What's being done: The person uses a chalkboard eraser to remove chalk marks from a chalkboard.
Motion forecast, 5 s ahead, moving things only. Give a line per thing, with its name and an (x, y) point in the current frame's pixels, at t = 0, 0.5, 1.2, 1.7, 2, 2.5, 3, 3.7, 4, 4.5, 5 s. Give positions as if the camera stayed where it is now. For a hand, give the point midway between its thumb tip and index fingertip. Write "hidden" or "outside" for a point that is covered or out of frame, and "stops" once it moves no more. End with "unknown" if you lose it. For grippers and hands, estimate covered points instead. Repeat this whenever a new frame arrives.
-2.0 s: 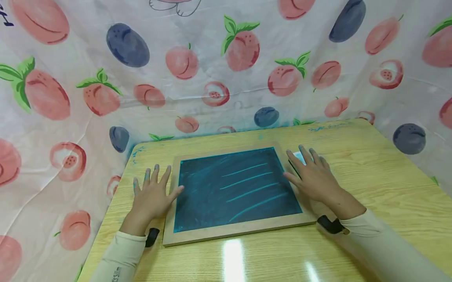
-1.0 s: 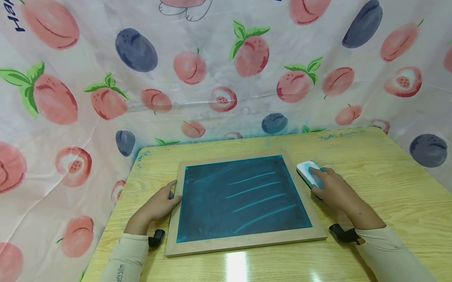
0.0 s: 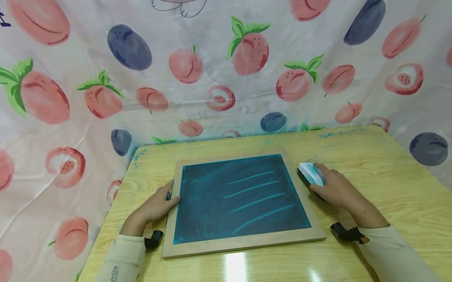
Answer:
white chalkboard eraser with blue stain: (311, 175) (307, 172) (272, 201) (259, 219) (254, 222) (248, 225) (249, 225) (271, 217) (275, 216) (261, 220) (271, 216)
right hand: (313, 173) (307, 171) (274, 203) (261, 222) (254, 227) (249, 230) (246, 230) (268, 222) (272, 222) (258, 225) (266, 223)

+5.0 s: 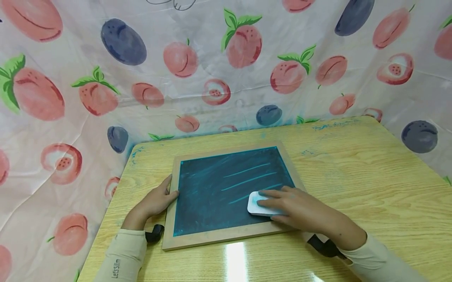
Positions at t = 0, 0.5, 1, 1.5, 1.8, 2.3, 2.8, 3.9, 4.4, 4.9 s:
white chalkboard eraser with blue stain: (268, 204) (285, 202) (289, 203) (268, 208) (279, 207) (299, 202) (267, 211) (301, 201) (277, 203) (243, 204)
right hand: (264, 211) (284, 209) (286, 210) (265, 215) (277, 213) (296, 210) (266, 218) (297, 207) (273, 209) (239, 212)

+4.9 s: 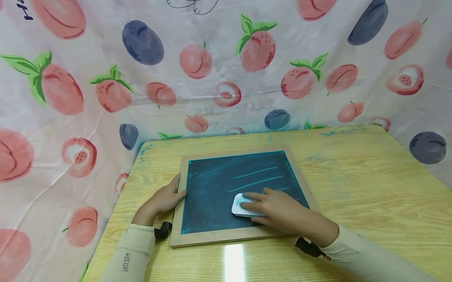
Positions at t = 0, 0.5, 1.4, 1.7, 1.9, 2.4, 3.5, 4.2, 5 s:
white chalkboard eraser with blue stain: (251, 205) (259, 203) (299, 193) (286, 192) (272, 195) (253, 200) (292, 191) (245, 198) (272, 185)
right hand: (247, 213) (256, 209) (296, 199) (282, 199) (267, 201) (251, 206) (289, 197) (241, 204) (269, 190)

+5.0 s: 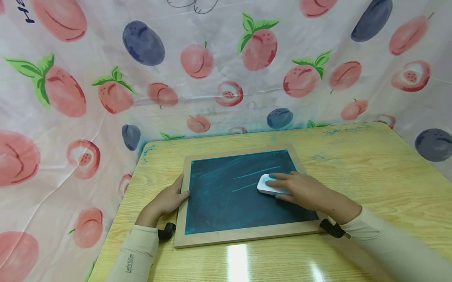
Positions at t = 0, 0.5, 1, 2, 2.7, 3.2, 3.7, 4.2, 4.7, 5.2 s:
white chalkboard eraser with blue stain: (275, 185) (298, 179) (269, 183) (285, 181) (287, 180) (245, 188) (267, 181) (296, 176) (283, 179) (252, 186)
right hand: (272, 190) (295, 183) (266, 189) (283, 186) (283, 184) (243, 194) (264, 186) (294, 180) (279, 184) (249, 192)

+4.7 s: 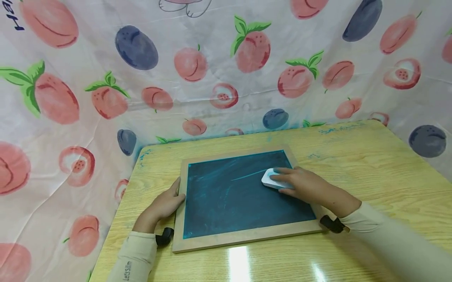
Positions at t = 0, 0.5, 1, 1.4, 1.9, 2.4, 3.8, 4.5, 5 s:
white chalkboard eraser with blue stain: (279, 179) (248, 188) (263, 182) (283, 172) (274, 175) (253, 182) (275, 171) (264, 175) (289, 170)
right hand: (275, 184) (246, 193) (259, 186) (279, 176) (270, 179) (249, 188) (271, 175) (261, 179) (286, 172)

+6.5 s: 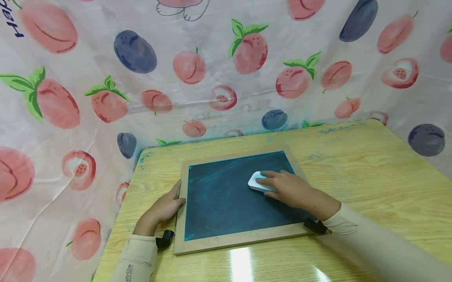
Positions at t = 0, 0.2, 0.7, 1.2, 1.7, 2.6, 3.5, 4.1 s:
white chalkboard eraser with blue stain: (265, 183) (281, 184) (282, 183) (234, 192) (266, 176) (261, 185) (288, 173) (297, 171)
right hand: (261, 187) (277, 189) (279, 188) (232, 197) (263, 180) (258, 190) (284, 175) (295, 172)

